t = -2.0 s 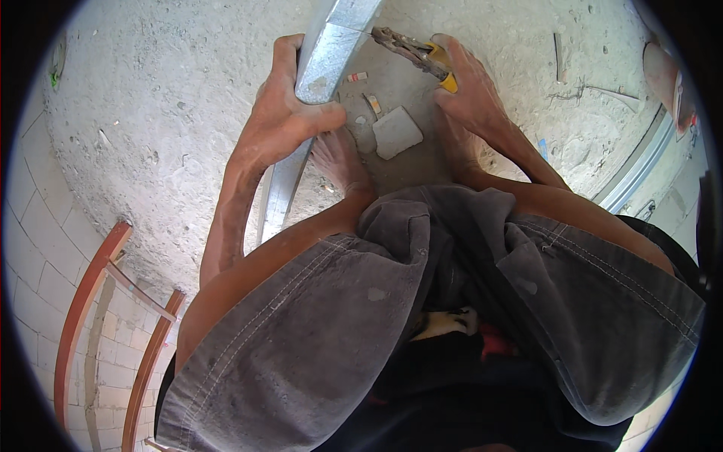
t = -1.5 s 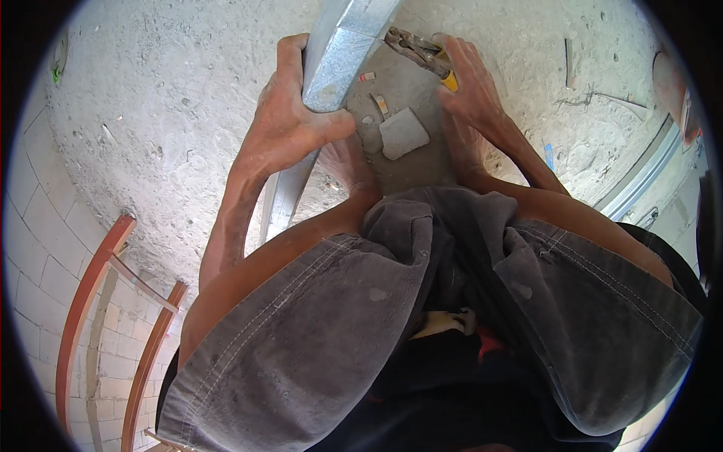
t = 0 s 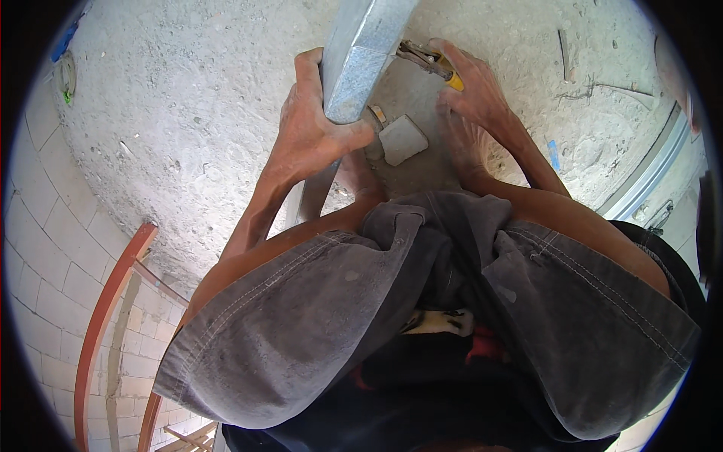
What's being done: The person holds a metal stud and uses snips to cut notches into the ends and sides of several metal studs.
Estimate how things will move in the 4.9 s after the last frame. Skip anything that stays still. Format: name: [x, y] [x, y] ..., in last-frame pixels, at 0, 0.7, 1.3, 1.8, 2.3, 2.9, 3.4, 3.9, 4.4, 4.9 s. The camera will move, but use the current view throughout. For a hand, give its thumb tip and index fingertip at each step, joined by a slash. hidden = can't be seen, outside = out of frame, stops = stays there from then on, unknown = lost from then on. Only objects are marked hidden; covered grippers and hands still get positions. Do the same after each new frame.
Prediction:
yellow-handled tin snips: [429, 60] [431, 66] [429, 62] [426, 56] [482, 30] outside stops
long metal stud: [342, 111] [354, 106] [346, 115] [330, 99] [281, 125] [272, 193] [295, 190] [275, 191] [272, 205] [258, 194]
short metal stud piece: hidden hidden hidden hidden hidden outside [402, 72] [390, 15] [411, 32] outside
left hand: [362, 126]/[329, 54] [375, 118]/[334, 57] [367, 135]/[343, 63] [358, 123]/[340, 52] [250, 162]/[305, 96] [245, 220]/[329, 147] [250, 224]/[340, 155] [294, 281]/[240, 198] [290, 252]/[218, 242] [286, 261]/[205, 252]
right hand: [445, 84]/[436, 42] [442, 86]/[430, 51] [439, 82]/[431, 51] [447, 83]/[441, 53] [534, 42]/[528, 18] unknown

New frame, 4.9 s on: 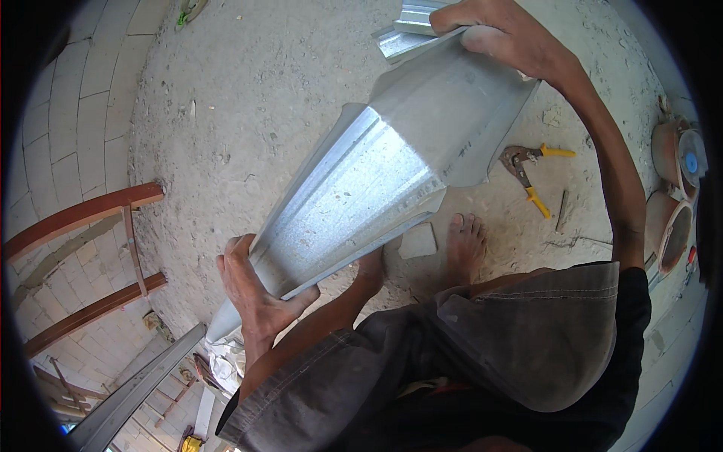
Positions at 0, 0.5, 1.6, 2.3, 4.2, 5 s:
long metal stud: [316, 220] [330, 204] [332, 214] [328, 212] [336, 211] [351, 223]
short metal stud piece: [463, 107] [465, 98] [464, 111] [463, 102] [465, 101] [433, 206]
left hand: [303, 285]/[249, 236] [319, 252]/[281, 205] [327, 257]/[290, 210] [326, 255]/[280, 205] [333, 242]/[298, 194] [346, 249]/[317, 201]
right hand: [467, 46]/[455, 36] [476, 54]/[457, 45] [469, 76]/[453, 71] [458, 73]/[440, 65] [469, 66]/[459, 59] [404, 138]/[396, 132]

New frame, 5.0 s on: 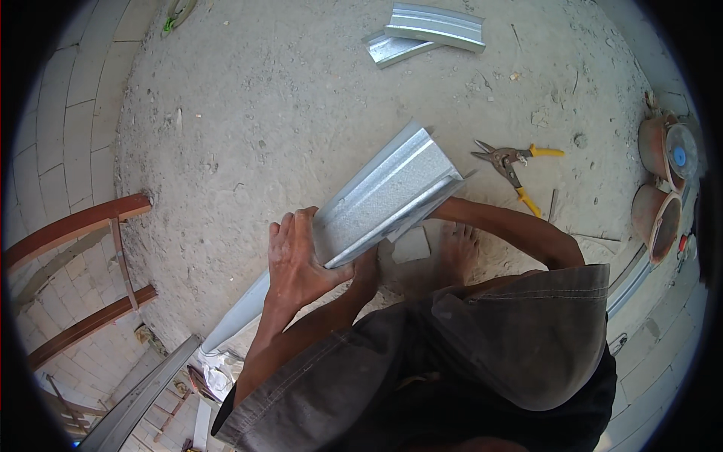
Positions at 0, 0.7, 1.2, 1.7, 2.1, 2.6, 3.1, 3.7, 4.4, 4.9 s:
long metal stud: [345, 232] [316, 209] [319, 202] [279, 243] [273, 246] [311, 218] [309, 221] [285, 234] [276, 244] [274, 250]
short metal stud piece: [424, 209] [485, 88] [511, 148] [372, 139] [365, 153] [377, 136] [370, 139] [366, 144] [372, 143] [363, 150]
left hand: [341, 257]/[309, 211] [347, 201]/[323, 168] [352, 190]/[329, 164] [336, 170]/[330, 168] [335, 171]/[329, 167] [336, 175]/[328, 171] [341, 177]/[323, 164] [340, 178]/[323, 167] [336, 171]/[329, 167] [330, 166]/[331, 163]
right hand: [393, 143]/[384, 137] [516, 59]/[515, 48] [538, 134]/[540, 122] [384, 106]/[382, 98] [376, 117]/[369, 112] [349, 146]/[348, 138] [407, 103]/[405, 83] [403, 106]/[401, 87] [409, 95]/[402, 74] [380, 144]/[355, 130]

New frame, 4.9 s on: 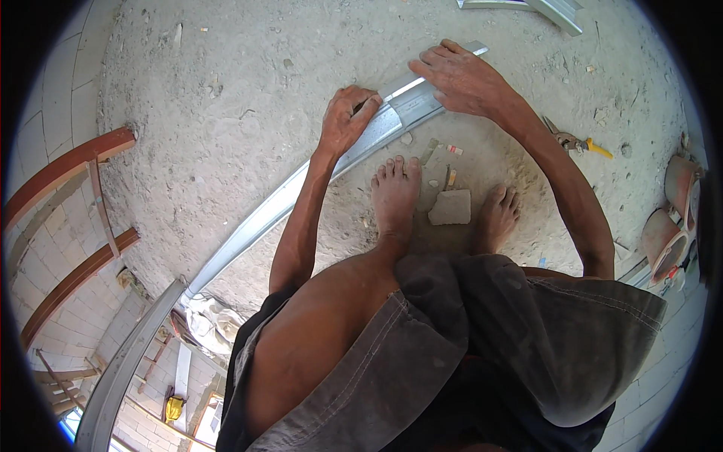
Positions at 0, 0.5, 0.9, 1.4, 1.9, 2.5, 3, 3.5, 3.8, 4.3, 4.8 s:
long metal stud: [291, 192] [293, 192] [294, 189] [306, 179] [334, 162] [312, 175] [334, 173] [350, 175] [362, 182] [380, 163] [383, 154]
short metal stud piece: [420, 90] [420, 92] [422, 90] [434, 86] [513, 27] stops
left hand: [378, 101]/[376, 97] [378, 102]/[377, 98] [378, 103]/[376, 101] [375, 107]/[373, 107] [378, 104]/[377, 102] [374, 105]/[372, 102] [379, 107]/[378, 102] [385, 128]/[379, 141] [388, 131]/[392, 156] [383, 129]/[385, 148] [402, 112]/[390, 124]
right hand: [443, 89]/[417, 66] [434, 79]/[419, 67] [432, 75]/[419, 67] [420, 80]/[417, 75] [511, 12]/outside [443, 69]/[426, 52] [413, 83]/[420, 83] [423, 105]/[435, 101] [435, 114]/[444, 108] [574, 95]/[572, 59] [582, 153]/[585, 128]

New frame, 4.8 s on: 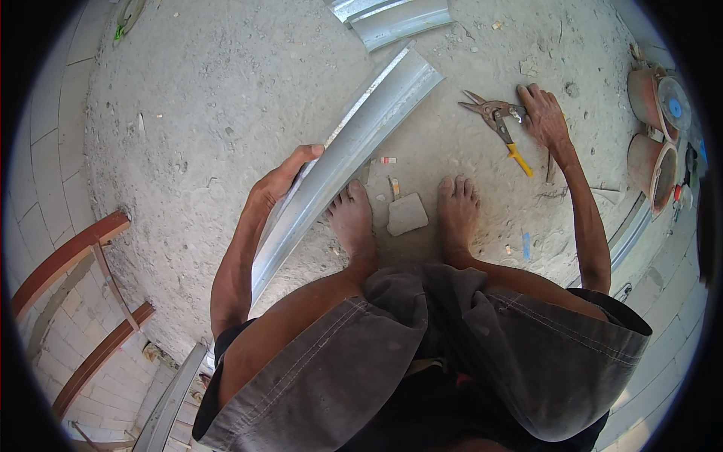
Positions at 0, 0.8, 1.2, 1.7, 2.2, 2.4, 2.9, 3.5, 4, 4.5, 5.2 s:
yellow-handled tin snips: [497, 114] [466, 163] [436, 153] [429, 154] [426, 148] [429, 146] [430, 146] [425, 147] [430, 143] [429, 138] [428, 145]
long metal stud: [322, 186] [323, 180] [328, 180] [336, 167] [338, 165] [339, 166] [362, 129] [357, 133] [366, 128] [337, 171] [344, 168]
left hand: [319, 145]/[327, 157] [376, 117]/[358, 115] [383, 124]/[353, 121] [387, 127]/[357, 113] [391, 130]/[352, 116] [390, 129]/[357, 109] [394, 132]/[352, 114] [386, 136]/[347, 114] [396, 132]/[353, 110] [375, 145]/[352, 98] [372, 157]/[349, 107]
right hand: [530, 114]/[522, 88] [504, 203]/[486, 186] [474, 196]/[457, 175] [461, 192]/[449, 165] [452, 190]/[441, 158] [448, 186]/[446, 152] [442, 173]/[445, 134] [442, 176]/[436, 135] [443, 170]/[442, 134] [447, 170]/[438, 131] [444, 167]/[433, 133]

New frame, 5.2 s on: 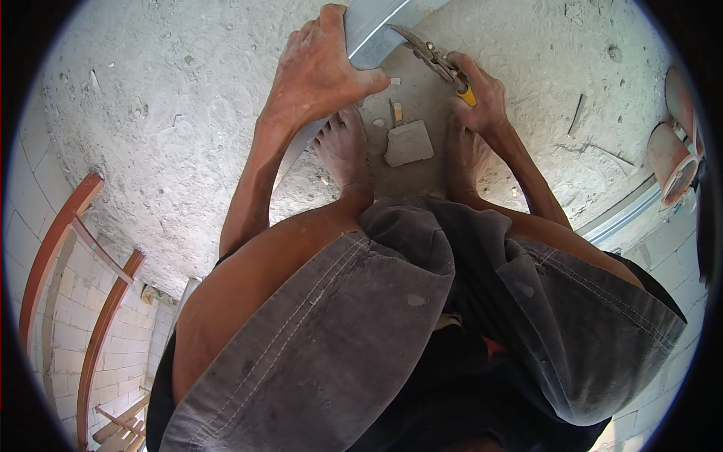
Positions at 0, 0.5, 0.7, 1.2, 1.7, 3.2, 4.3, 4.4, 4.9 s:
yellow-handled tin snips: [441, 66] [440, 66] [434, 61] [443, 69] [440, 62] [447, 82] [458, 84] [456, 84] [459, 91]
long metal stud: [333, 90] [350, 82] [352, 70] [362, 73] [322, 83] [298, 100] [313, 106] [314, 115] [339, 134]
left hand: [372, 78]/[340, 15] [375, 79]/[343, 14] [388, 82]/[343, 20] [389, 85]/[347, 21] [370, 72]/[343, 11] [365, 16]/[337, 10] [395, 86]/[359, 21] [392, 90]/[350, 14] [415, 105]/[378, 43]
right hand: [458, 93]/[449, 53] [450, 79]/[451, 44] [443, 86]/[445, 56] [453, 94]/[456, 59] [470, 108]/[471, 67] [483, 144]/[472, 115] [493, 147]/[477, 123] [491, 145]/[475, 122] [483, 138]/[464, 113]

